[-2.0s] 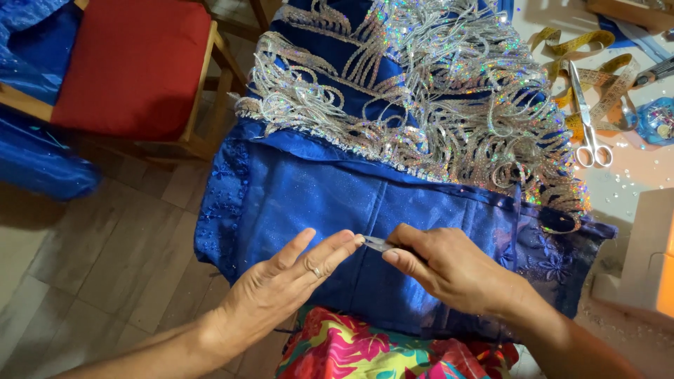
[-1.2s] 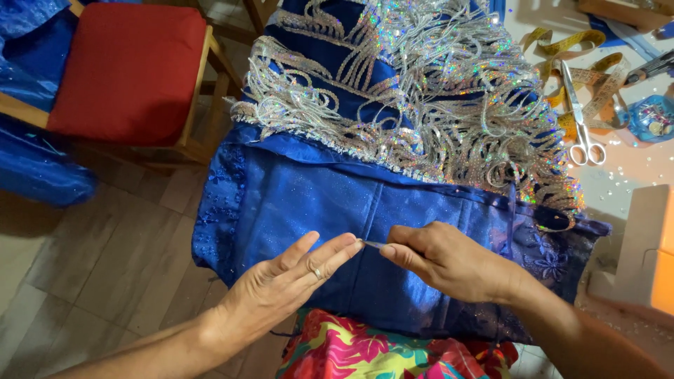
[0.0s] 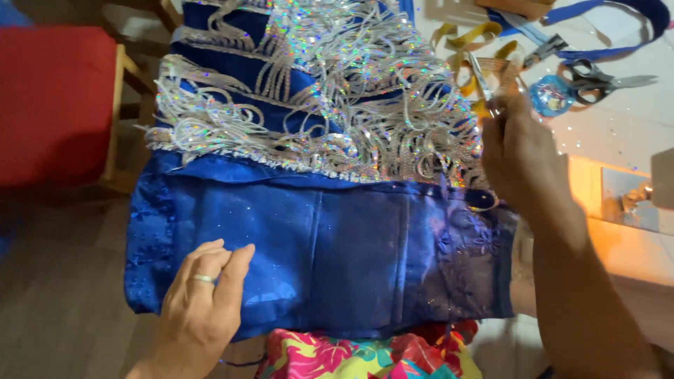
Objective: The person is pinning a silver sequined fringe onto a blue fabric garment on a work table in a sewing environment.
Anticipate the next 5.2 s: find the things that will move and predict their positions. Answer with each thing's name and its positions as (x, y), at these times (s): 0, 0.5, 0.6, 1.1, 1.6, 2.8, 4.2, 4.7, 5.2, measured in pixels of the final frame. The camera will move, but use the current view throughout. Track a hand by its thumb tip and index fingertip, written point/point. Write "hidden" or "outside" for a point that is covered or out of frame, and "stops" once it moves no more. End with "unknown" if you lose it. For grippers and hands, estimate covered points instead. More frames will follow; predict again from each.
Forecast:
blue satin garment with silver sequin fringe: (321, 174) (321, 174) (317, 169) (329, 153) (331, 154) (326, 155) (327, 161) stops
dark-handled thread snips: (495, 112) (502, 150) stops
left hand: (240, 262)/(250, 248) (304, 219)/(303, 199) (313, 204)/(317, 188) (323, 174)/(315, 181) (298, 178)/(290, 181) (300, 127)/(313, 122) (309, 173)/(300, 167) (330, 183)/(323, 156) (336, 199)/(331, 167)
right hand: (487, 119)/(486, 121) (517, 136)/(522, 134) (490, 147)/(484, 131) (363, 180)/(363, 175) (335, 171)/(339, 175) (329, 149)/(311, 147) (344, 150)/(342, 140) (342, 157)/(345, 147) (350, 158)/(344, 157)

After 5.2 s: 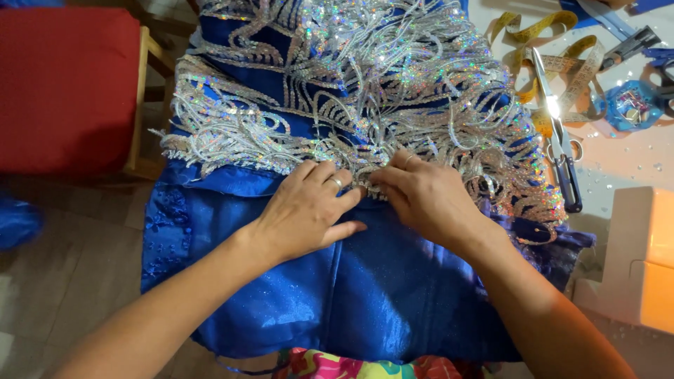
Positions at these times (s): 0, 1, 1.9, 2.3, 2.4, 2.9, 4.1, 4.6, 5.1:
left hand: (364, 228)/(361, 192) (267, 189)/(275, 176) (273, 175)/(281, 181) (294, 188)/(286, 192) (296, 184)/(289, 191) (303, 191)/(299, 195) (311, 191)/(303, 193) (311, 185)/(303, 189) (311, 182)/(307, 179)
right hand: (383, 183)/(375, 180) (358, 202)/(357, 203) (324, 198)/(329, 201) (322, 199)/(328, 201) (322, 201)/(328, 201) (333, 202)/(337, 196) (332, 202)/(333, 198) (342, 194)/(343, 186) (346, 187)/(356, 184)

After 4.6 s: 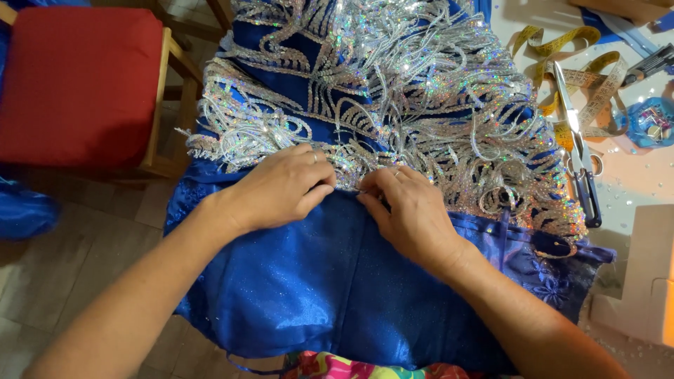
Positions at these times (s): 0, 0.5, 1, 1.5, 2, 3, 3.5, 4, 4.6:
blue satin garment with silver sequin fringe: (379, 192) (376, 192) (376, 190) (372, 182) (368, 174) (367, 178) (365, 178) (363, 181) (367, 192)
left hand: (332, 186)/(324, 189) (329, 183)/(327, 180) (338, 195)/(343, 193) (361, 222)/(371, 201) (355, 188)/(353, 173) (384, 237)/(391, 210) (400, 252)/(402, 217) (395, 259)/(405, 217) (413, 248)/(414, 207)
right hand: (362, 196)/(364, 188) (365, 189)/(375, 187) (364, 191)/(373, 186) (415, 194)/(414, 187) (381, 192)/(383, 193) (453, 179)/(452, 170) (410, 199)/(415, 196) (413, 238)/(423, 207) (412, 262)/(435, 211)

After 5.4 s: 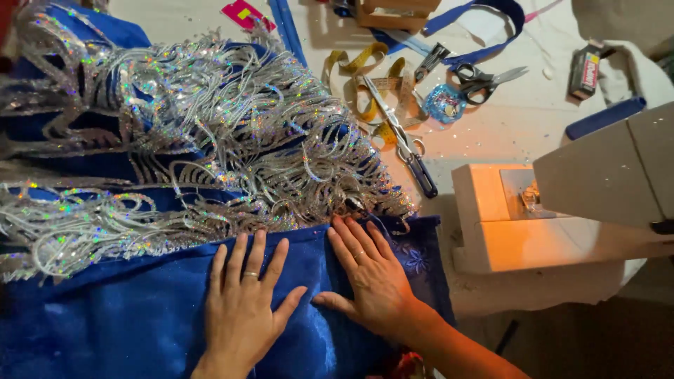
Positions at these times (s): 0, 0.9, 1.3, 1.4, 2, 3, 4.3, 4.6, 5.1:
blue satin garment with silver sequin fringe: (211, 221) (211, 221) (211, 221) (211, 221) (211, 221) (214, 239) (228, 229) stops
left hand: (304, 287)/(285, 239) (300, 289)/(274, 239) (301, 290)/(275, 241) (301, 289)/(275, 240) (301, 291)/(273, 242) (296, 289)/(259, 239) outside (94, 93)/(117, 103) (188, 171)/(121, 79)
right hand: (314, 300)/(328, 230) (451, 104)/(460, 100) (450, 96)/(467, 103) (454, 96)/(457, 99) (448, 60)/(440, 63) (274, 237)/(271, 237) (269, 248)/(250, 245) stops

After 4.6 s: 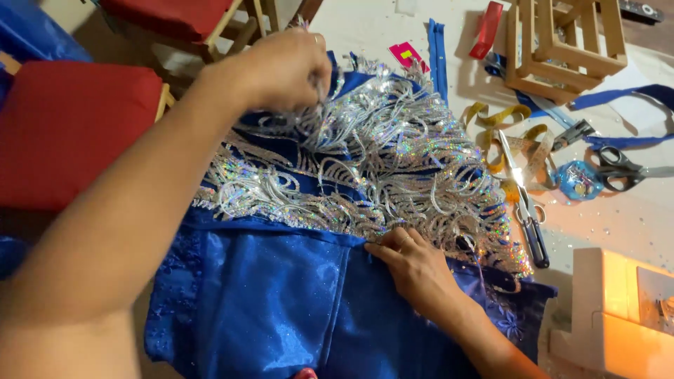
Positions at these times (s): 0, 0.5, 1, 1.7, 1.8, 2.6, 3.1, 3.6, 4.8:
blue satin garment with silver sequin fringe: (342, 226) (343, 229) (345, 235) (348, 237) (349, 238) (353, 241) (355, 242) stops
left hand: (310, 93)/(320, 103) (348, 169)/(324, 86) (347, 112)/(331, 101) (369, 243)/(346, 210) (364, 253)/(344, 207) (370, 246)/(351, 219) (368, 245)/(353, 212) (371, 247)/(353, 210) (363, 249)/(352, 213)
right hand: (383, 256)/(365, 246) (382, 257)/(365, 247) (382, 258)/(365, 247) (382, 253)/(368, 249) (381, 254)/(368, 249) (383, 251)/(378, 246) (384, 255)/(390, 246) (390, 259)/(394, 260) (389, 252)/(386, 251)

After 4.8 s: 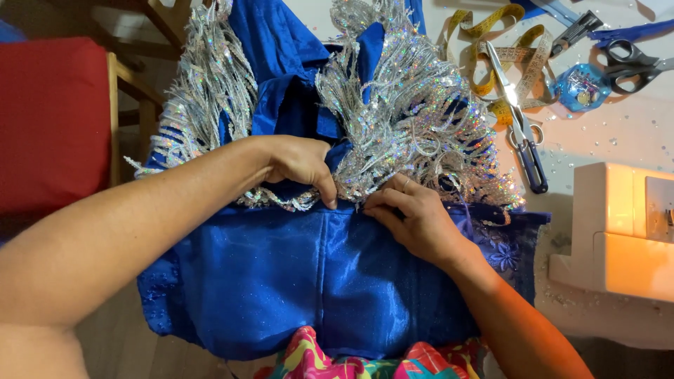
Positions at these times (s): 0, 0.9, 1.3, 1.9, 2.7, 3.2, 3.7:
blue satin garment with silver sequin fringe: (337, 200) (334, 202) (334, 202) (336, 200) (244, 191) (268, 96) outside
left hand: (342, 207)/(329, 169) (339, 206)/(335, 174) (344, 210)/(338, 174) (327, 210)/(333, 199) outside/(40, 19) outside (233, 93)/(216, 85)
right hand: (369, 207)/(365, 207) (371, 215)/(373, 209) (365, 214)/(366, 209) outside/(457, 376) (536, 182)/(503, 141) unknown

